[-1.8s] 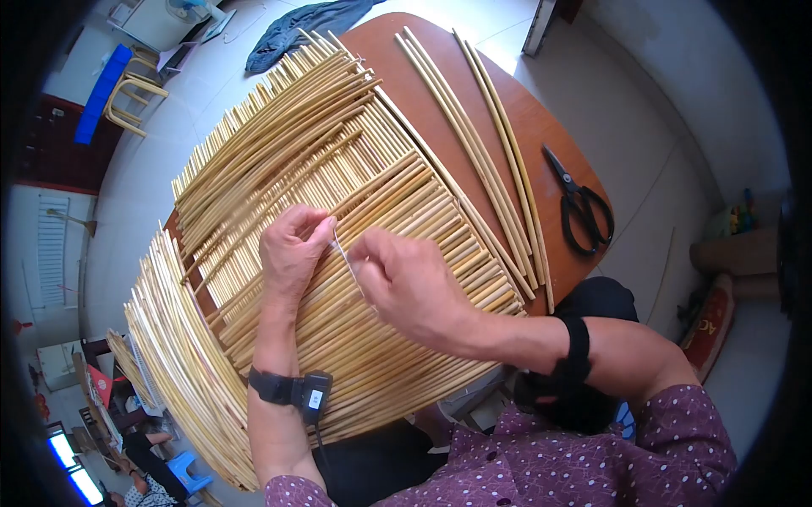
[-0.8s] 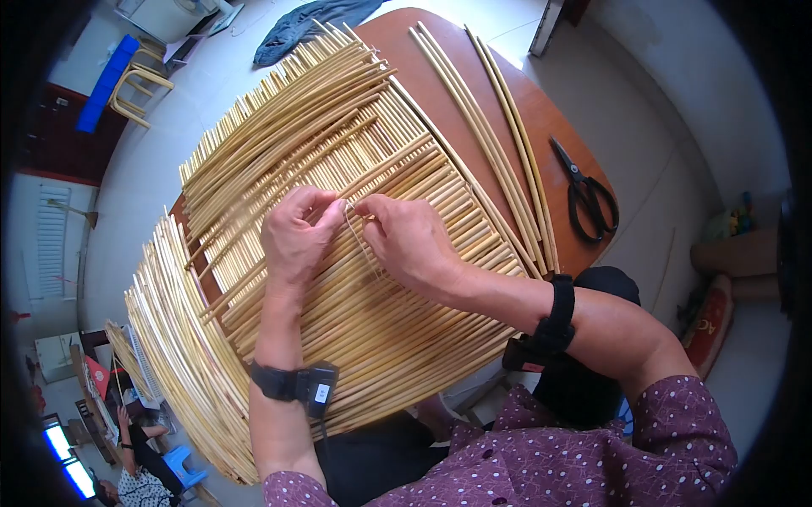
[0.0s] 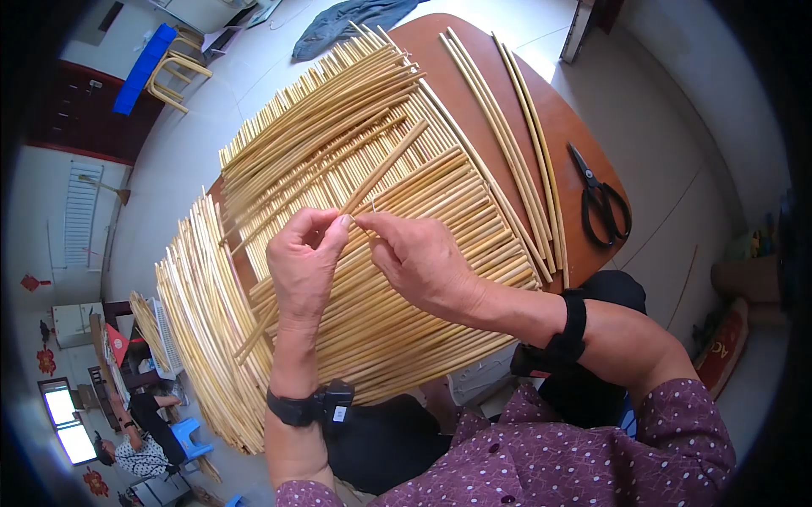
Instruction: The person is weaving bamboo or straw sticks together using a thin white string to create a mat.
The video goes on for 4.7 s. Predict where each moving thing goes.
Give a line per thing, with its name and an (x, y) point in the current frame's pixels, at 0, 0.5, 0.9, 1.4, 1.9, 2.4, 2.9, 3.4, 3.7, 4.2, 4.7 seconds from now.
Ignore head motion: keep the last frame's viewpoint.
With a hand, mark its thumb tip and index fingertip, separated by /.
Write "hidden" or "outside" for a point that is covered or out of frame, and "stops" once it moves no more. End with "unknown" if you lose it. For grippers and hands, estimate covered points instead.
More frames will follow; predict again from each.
thin white string with needle: (373, 209) (373, 210) (373, 208) (375, 209) (374, 210) (374, 210) (376, 214) (379, 220) (379, 219) (400, 278) (414, 283)
pair of straw sticks: (345, 213) (343, 215) (344, 215) (346, 215) (351, 220) (351, 220) (353, 224) (359, 226) (366, 241) (371, 232) (385, 231)
left hand: (343, 218)/(341, 216) (340, 220)/(338, 216) (341, 222)/(340, 217) (343, 223)/(339, 218) (350, 228)/(344, 221) (350, 230)/(345, 222) (355, 232)/(348, 227) (359, 235)/(352, 229) (366, 250)/(359, 245) (369, 248)/(360, 236) (390, 243)/(385, 233)
right hand: (382, 241)/(366, 220) (382, 245)/(366, 223) (381, 245)/(367, 223) (380, 245)/(366, 223) (386, 244)/(367, 223) (386, 239)/(364, 222) (383, 236)/(366, 230) (389, 239)/(375, 241) (388, 246)/(377, 252) (389, 206)/(376, 236) (400, 211)/(390, 226)

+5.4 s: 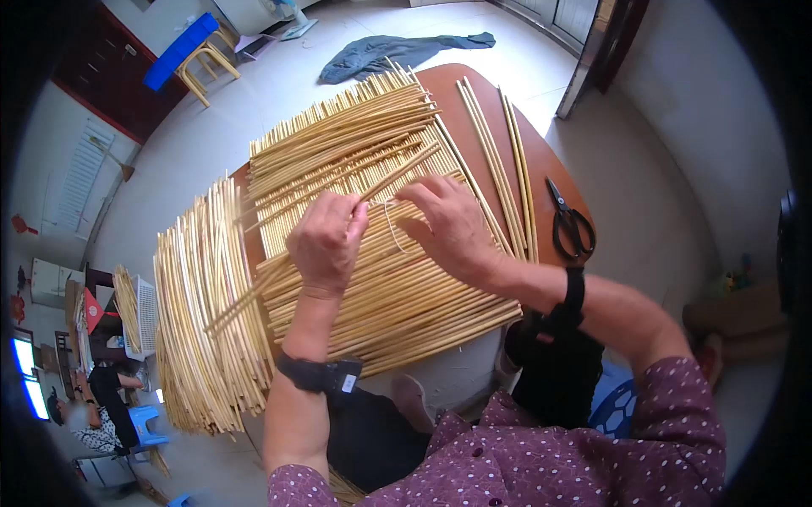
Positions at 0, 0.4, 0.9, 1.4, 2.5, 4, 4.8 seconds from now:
thin white string with needle: (392, 228) (384, 210) (373, 206) (382, 233) (393, 210) (406, 139) (407, 137)
pair of straw sticks: (355, 203) (343, 194) (333, 188) (349, 191) (367, 186) (378, 192) (384, 190)
left hand: (362, 204)/(355, 201) (361, 192)/(352, 193) (340, 189)/(332, 187) (363, 187)/(354, 186) (373, 185)/(367, 183) (383, 192)/(380, 193) (389, 202)/(389, 188)
right hand: (406, 210)/(411, 191) (357, 179)/(362, 171) (377, 176)/(371, 168) (367, 163)/(369, 153) (368, 69)/(367, 79) (383, 110)/(391, 110) (381, 110)/(388, 110)

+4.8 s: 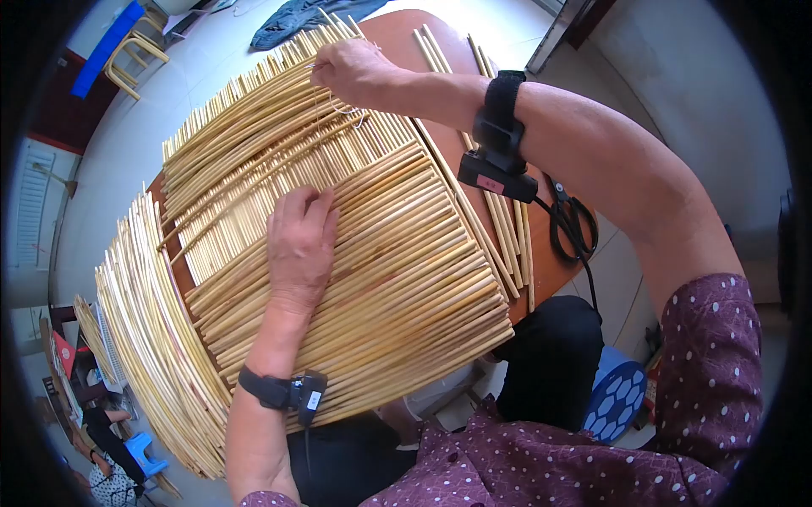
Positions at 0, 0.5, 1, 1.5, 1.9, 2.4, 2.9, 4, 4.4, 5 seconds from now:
thin white string with needle: (350, 112) (329, 139) (422, 226) (363, 300) (374, 319) (392, 353) (386, 329) (380, 308) (380, 293) (374, 325)
pair of straw sticks: (324, 194) (314, 198) (308, 204) (296, 219) stops
left hand: (332, 211)/(329, 191) (336, 218)/(330, 194) (345, 218)/(321, 177) (344, 219)/(317, 179) (319, 228)/(291, 189) outside outside outside (275, 469)/(282, 465) (345, 468)/(337, 452)
right hand: (310, 78)/(321, 76) (331, 82)/(347, 88) (406, 225)/(417, 221) (393, 416)/(383, 405) (349, 284)/(351, 274) (350, 325)/(360, 315) (382, 286)/(383, 277) (395, 392)/(400, 375) (419, 330)/(418, 314) (379, 316)/(380, 307)

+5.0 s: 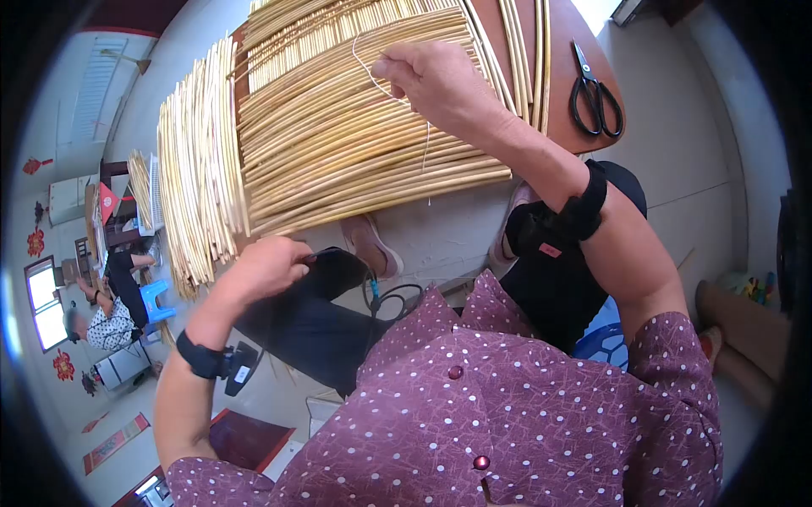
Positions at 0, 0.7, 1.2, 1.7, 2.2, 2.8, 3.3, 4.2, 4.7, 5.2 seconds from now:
thin white string with needle: (383, 90) (355, 44) (370, 52) (369, 36) (381, 52) stops
single straw stick: (328, 13) (328, 13) (331, 10) outside (344, 72) (342, 75) (324, 91) (297, 93) (340, 8) outside
single straw stick: (325, 8) (325, 8) (330, 4) outside (347, 70) (343, 72) (313, 86) (285, 89) (152, 167) (242, 1)
left hand: (309, 274)/(311, 259) (286, 65)/(293, 59) outside outside (312, 72)/(338, 84) (289, 85)/(303, 80) (299, 80)/(317, 67) (248, 81)/(254, 74) (141, 159)/(145, 151) outside
right hand: (385, 62)/(392, 73) (356, 40)/(367, 42) (394, 27)/(402, 33) (382, 3)/(384, 12) (358, 15)/(348, 32) (353, 23)/(351, 35) (386, 16)/(393, 27) (366, 32)/(365, 45) outside outside/(373, 6)

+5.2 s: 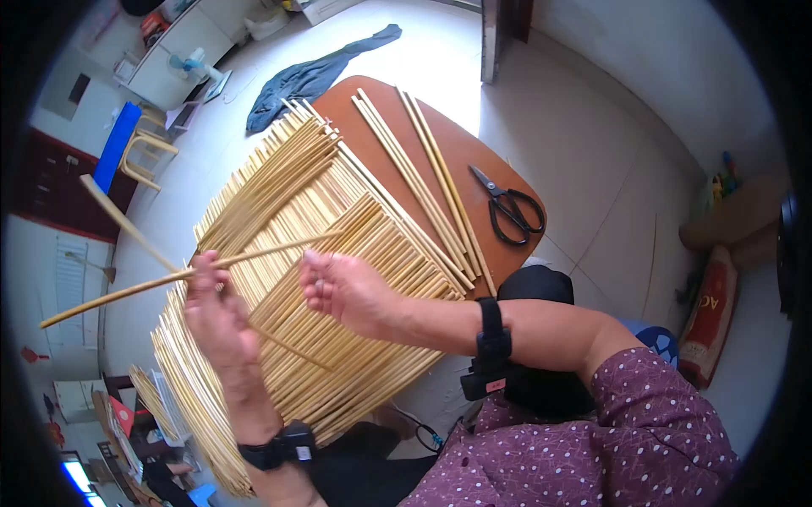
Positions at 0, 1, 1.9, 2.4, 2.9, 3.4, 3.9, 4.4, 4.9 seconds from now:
single straw stick: (197, 270) (463, 180) (521, 165) (553, 157) stops
single straw stick: (209, 294) (379, 172) (252, 216) (257, 228) (242, 233) (237, 338) (294, 386) (305, 383) (268, 325)
single straw stick: hidden hidden hidden (262, 231) (247, 251) (274, 324) (300, 387) (311, 383) (273, 330)
left hand: (199, 259)/(213, 253) (406, 173)/(396, 180) (260, 221)/(255, 218) (265, 235)/(260, 229) (252, 228)/(247, 228) (262, 340)/(283, 350) (296, 411)/(343, 415) (301, 400)/(344, 417) (290, 359)/(304, 346)
right hand: (312, 258)/(308, 272) (313, 321)/(310, 333) (313, 337)/(313, 350) (315, 338)/(314, 349) (312, 333)/(310, 345) (292, 288)/(286, 300) (289, 348)/(294, 359) (286, 336)/(297, 348) (316, 250)/(318, 262)

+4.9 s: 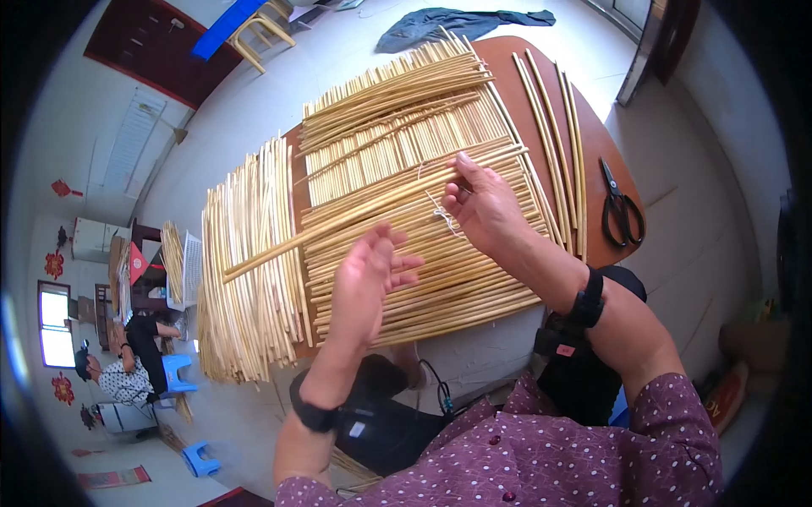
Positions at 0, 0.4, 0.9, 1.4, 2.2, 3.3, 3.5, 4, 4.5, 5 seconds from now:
single straw stick: (374, 205) (354, 213) (372, 200) (388, 194) (360, 212) (352, 211) (342, 216) (333, 223) (377, 202) (368, 206)
single straw stick: (377, 212) (356, 219) (374, 205) (390, 200) (363, 217) (354, 216) (344, 221) (335, 228) (379, 208) (370, 212)
left hand: (390, 244)/(404, 239) (352, 210)/(367, 199) (314, 219)/(327, 213) (326, 217)/(334, 212) (339, 222)/(344, 211) (309, 230)/(315, 221) (308, 229)/(317, 222) (306, 230)/(315, 222) (307, 229)/(313, 225) (319, 223)/(327, 219)
right hand: (461, 155)/(456, 167) (463, 160)/(455, 170) (465, 150)/(467, 169) (461, 151)/(451, 161) (468, 150)/(471, 166) (463, 154)/(461, 163) (466, 157)/(465, 166) (464, 159)/(464, 167) (459, 156)/(459, 165) (468, 154)/(476, 167)

